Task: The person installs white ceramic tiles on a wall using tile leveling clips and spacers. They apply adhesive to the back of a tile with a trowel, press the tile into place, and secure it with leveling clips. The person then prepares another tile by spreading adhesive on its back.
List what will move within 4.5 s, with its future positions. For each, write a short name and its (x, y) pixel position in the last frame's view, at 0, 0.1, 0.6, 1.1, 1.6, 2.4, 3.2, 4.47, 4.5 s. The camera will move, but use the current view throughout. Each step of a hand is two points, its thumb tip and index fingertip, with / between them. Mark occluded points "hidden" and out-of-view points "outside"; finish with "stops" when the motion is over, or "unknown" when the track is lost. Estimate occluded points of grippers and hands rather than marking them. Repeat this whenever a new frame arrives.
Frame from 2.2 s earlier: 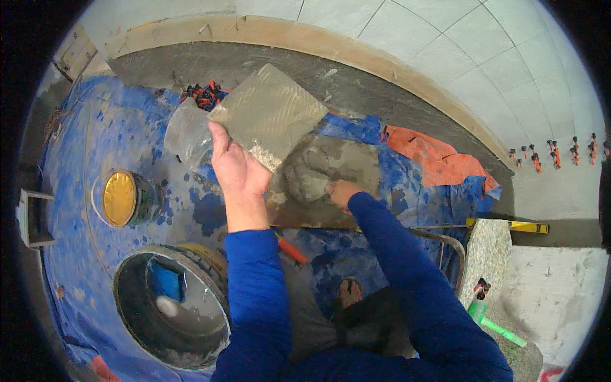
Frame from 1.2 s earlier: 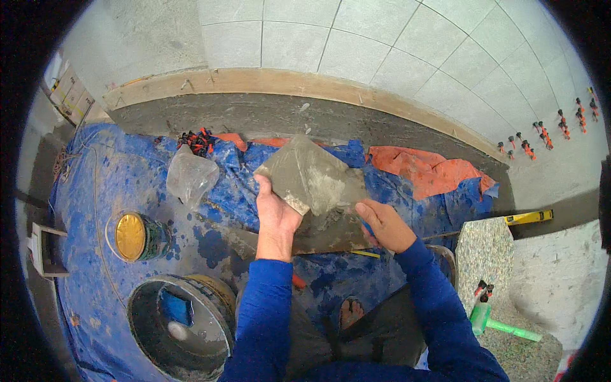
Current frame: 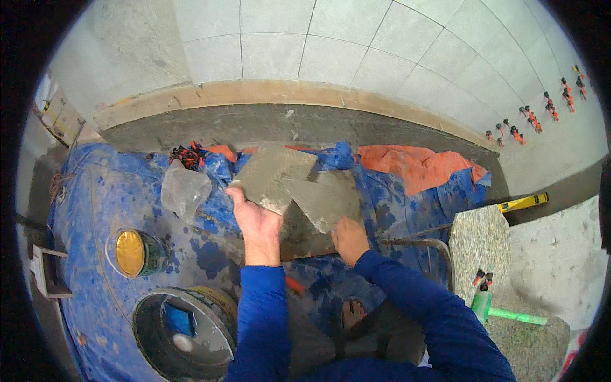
square tile with mortar-coated back: (273, 177) (256, 173) (242, 172) (228, 172) (223, 174) (222, 174) (229, 170) (225, 173) (225, 173)
pointed trowel with pale handle: (323, 206) (329, 206) (308, 224) (316, 218) (317, 223) (321, 209) (300, 236) (318, 227) (321, 228)
left hand: (225, 183)/(252, 161) (211, 181)/(236, 157) unknown
right hand: (333, 232)/(338, 224) (341, 233)/(345, 223) (324, 247)/(330, 240) (323, 235)/(330, 225) (326, 233)/(330, 231) (332, 214)/(337, 207) (301, 251)/(304, 252) (330, 247)/(335, 238) (337, 249)/(343, 240)

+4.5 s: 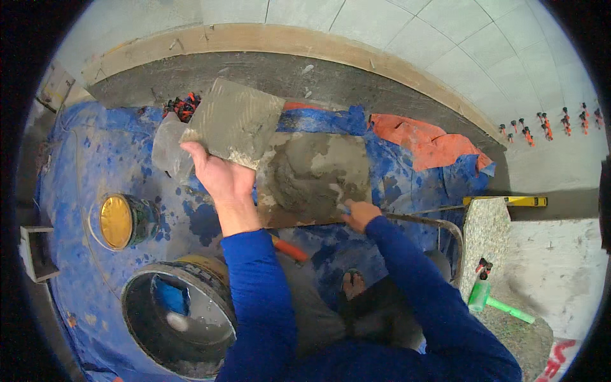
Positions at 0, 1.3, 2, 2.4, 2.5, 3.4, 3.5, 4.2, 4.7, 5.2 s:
square tile with mortar-coated back: (235, 122) (229, 121) (239, 120) (238, 123) (240, 123) (315, 138) (316, 142) (231, 115) (263, 123) (262, 118)
pointed trowel with pale handle: (327, 191) (319, 187) (316, 200) (298, 194) (297, 190) (340, 155) (335, 155) (386, 138) (344, 163) (356, 132)
left hand: (182, 140)/(211, 105) (174, 141)/(203, 104) (173, 146)/(211, 103) (176, 141)/(208, 103) (178, 140)/(211, 104) (261, 134)/(299, 113) (262, 138)/(300, 117) (177, 141)/(208, 101) (212, 134)/(245, 106) (194, 142)/(243, 102)
right hand: (342, 215)/(348, 206) (325, 204)/(334, 197) (320, 218)/(331, 217) (301, 210)/(306, 216) (298, 207)/(303, 211) (349, 183)/(358, 168) (346, 183)/(353, 167) (377, 185)/(381, 164) (371, 184)/(366, 182) (376, 174)/(377, 168)

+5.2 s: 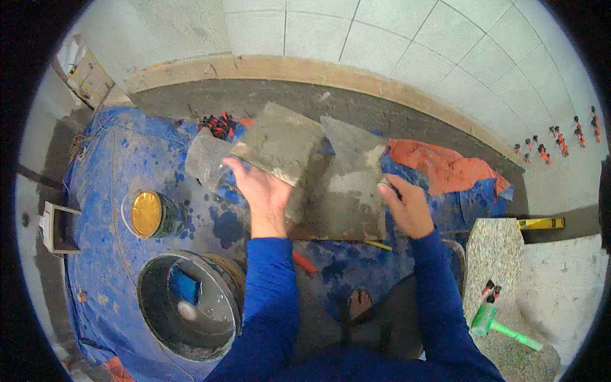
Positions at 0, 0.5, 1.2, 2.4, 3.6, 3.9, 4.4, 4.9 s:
square tile with mortar-coated back: (278, 142) (252, 147) (255, 147) (266, 146) (258, 156) (299, 154) (298, 150) (281, 154)
pointed trowel with pale handle: (361, 157) (306, 226) (337, 181) (350, 183) (351, 164) (344, 143) (362, 155) (333, 188)
left hand: (221, 157)/(264, 127) (199, 164)/(232, 131) (197, 164)/(236, 134) (218, 155)/(245, 130) (208, 158)/(241, 134) (247, 149)/(287, 129) (247, 153)/(282, 128) (231, 166)/(263, 134)
right hand: (377, 195)/(380, 190) (318, 237)/(327, 242) (358, 199)/(366, 196) (373, 192)/(368, 181) (356, 197)/(356, 191) (373, 177)/(368, 154) (377, 202)/(382, 177) (337, 227)/(344, 206)

